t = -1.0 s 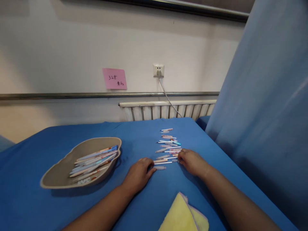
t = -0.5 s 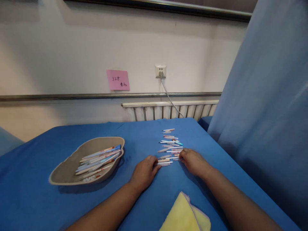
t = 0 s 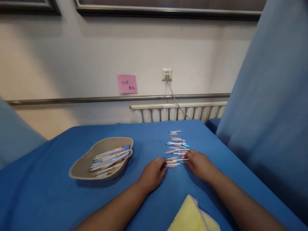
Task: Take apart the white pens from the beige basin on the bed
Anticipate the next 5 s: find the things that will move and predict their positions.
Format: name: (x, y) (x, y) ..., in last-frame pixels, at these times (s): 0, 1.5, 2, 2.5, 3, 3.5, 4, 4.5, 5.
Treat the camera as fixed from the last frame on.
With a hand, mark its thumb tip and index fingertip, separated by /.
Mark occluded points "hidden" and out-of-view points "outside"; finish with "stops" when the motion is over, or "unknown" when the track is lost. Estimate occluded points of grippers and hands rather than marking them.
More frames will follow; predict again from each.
white pen with red print: hidden (117, 147) (175, 163) (168, 159) (172, 166) (172, 166) (173, 167) stops
left hand: (167, 168)/(167, 168) (119, 149)/(118, 155) (176, 172)/(178, 162) (165, 160)/(165, 157) (169, 167)/(170, 167) (168, 167)/(167, 172) (170, 170)/(169, 169) (171, 168)/(169, 173) (172, 172)/(168, 171)
right hand: (188, 161)/(184, 160) (175, 178)/(173, 181) (177, 156)/(178, 161) (178, 160)/(179, 162) (179, 169)/(178, 172) (178, 169)/(179, 172) (178, 170)/(178, 171) stops

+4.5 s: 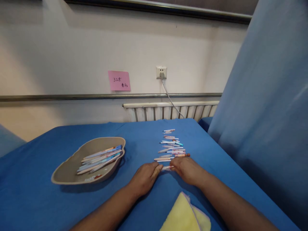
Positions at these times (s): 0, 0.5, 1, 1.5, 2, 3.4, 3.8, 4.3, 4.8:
white pen with red print: (167, 167) (166, 168) (167, 169) (166, 169) (168, 167) (174, 170) (173, 167) (174, 170) (172, 167)
left hand: (164, 168)/(162, 173) (165, 172)/(161, 172) (163, 169)/(161, 173) (165, 174)/(162, 169) (162, 169)/(160, 174) (157, 166)/(155, 166) (166, 172)/(165, 170) (163, 173)/(162, 170) (159, 175)/(161, 171)
right hand: (172, 168)/(171, 169) (172, 169)/(171, 170) (171, 169)/(171, 171) (172, 169)/(171, 171) (172, 168)/(171, 169) (181, 171)/(181, 172) (178, 165)/(177, 164) (178, 170)/(177, 167) (175, 168)/(174, 168)

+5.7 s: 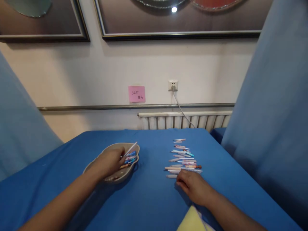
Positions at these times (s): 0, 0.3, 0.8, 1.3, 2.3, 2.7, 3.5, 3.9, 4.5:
white pen with grey grip: (129, 150) (183, 167) (181, 172) (175, 176) (178, 177) (178, 177) (176, 177) stops
left hand: (130, 157)/(126, 160) (177, 173)/(177, 172) (169, 170)/(171, 169) (173, 178)/(175, 178) (174, 180)/(174, 179) (174, 177)/(173, 179) (173, 179)/(171, 178) (172, 177)/(170, 182) (174, 180)/(172, 172)
right hand: (179, 183)/(178, 185) (181, 166)/(179, 167) (185, 169)/(179, 172) (179, 180)/(183, 186) (180, 178)/(182, 185) (182, 180)/(180, 180) stops

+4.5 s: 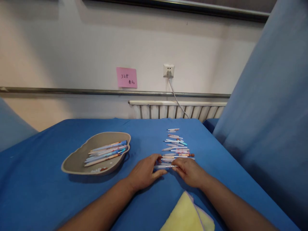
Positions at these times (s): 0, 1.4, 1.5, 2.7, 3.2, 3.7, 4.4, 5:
white pen with grey grip: (167, 166) (167, 166) (167, 167) (173, 169) (176, 165) (174, 165) (171, 168) (164, 172)
left hand: (165, 170)/(163, 163) (161, 169)/(160, 168) (164, 171)/(163, 171) (167, 173)/(166, 169) (166, 169)/(165, 167) (166, 171)/(166, 167) (167, 174)/(168, 170) (99, 173)/(100, 169)
right hand: (174, 169)/(171, 169) (178, 162)/(181, 163) (174, 168)/(178, 169) (185, 170)/(183, 168) (186, 167)/(184, 163) (182, 168)/(181, 166) (178, 171)/(179, 173) (173, 182)/(173, 184)

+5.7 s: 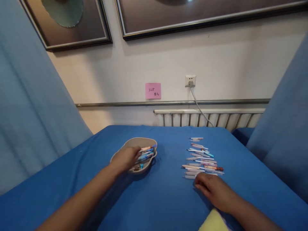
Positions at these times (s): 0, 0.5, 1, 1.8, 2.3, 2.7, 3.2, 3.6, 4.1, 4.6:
cream pen with orange print: (145, 148) (193, 171) (192, 175) (192, 174) (188, 174) (189, 173) (189, 176) (191, 175) (187, 178) (190, 174)
white pen refill: hidden hidden hidden hidden (197, 178) (201, 174) (207, 179) (206, 178) (200, 176) (207, 176)
orange-printed pen barrel: hidden hidden hidden hidden (215, 177) (213, 182) (213, 182) (214, 183) (216, 183) (218, 184)
left hand: (141, 154)/(141, 155) (187, 176)/(191, 169) (189, 179)/(187, 178) (187, 175)/(184, 183) (184, 176)/(183, 177) (186, 175)/(184, 178) (188, 179)/(187, 176) (188, 177)/(187, 176) (185, 180)/(185, 174) (138, 163)/(139, 161)
right hand: (196, 185)/(197, 188) (199, 168)/(199, 173) (197, 179)/(196, 183) (200, 177)/(198, 178) (215, 180)/(214, 180) (209, 177)/(211, 182) (218, 183)/(219, 177) (216, 190)/(217, 182) (208, 185)/(212, 186) (197, 205)/(201, 204)

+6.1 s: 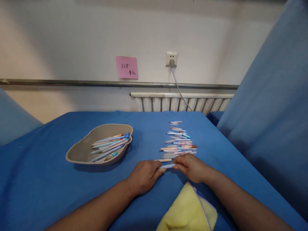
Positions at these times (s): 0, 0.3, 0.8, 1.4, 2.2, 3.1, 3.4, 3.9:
pale blue-white pen: (167, 166) (164, 165) (169, 165) (170, 162) (168, 163) (168, 164) (171, 160) (172, 157)
white pen refill: hidden hidden hidden hidden (176, 162) (182, 163) (179, 159) (178, 154)
left hand: (165, 169)/(161, 174) (165, 168)/(163, 166) (163, 166)/(161, 172) (162, 164)/(158, 171) (159, 165)/(159, 165) (169, 167)/(168, 166) (171, 163)/(170, 161) (172, 159)/(173, 150)
right hand: (174, 167)/(173, 170) (173, 167)/(171, 167) (174, 168)/(174, 167) (179, 164)/(179, 164) (185, 164)/(181, 162) (194, 166)/(193, 164) (188, 158)/(185, 156) (184, 153)/(183, 150)

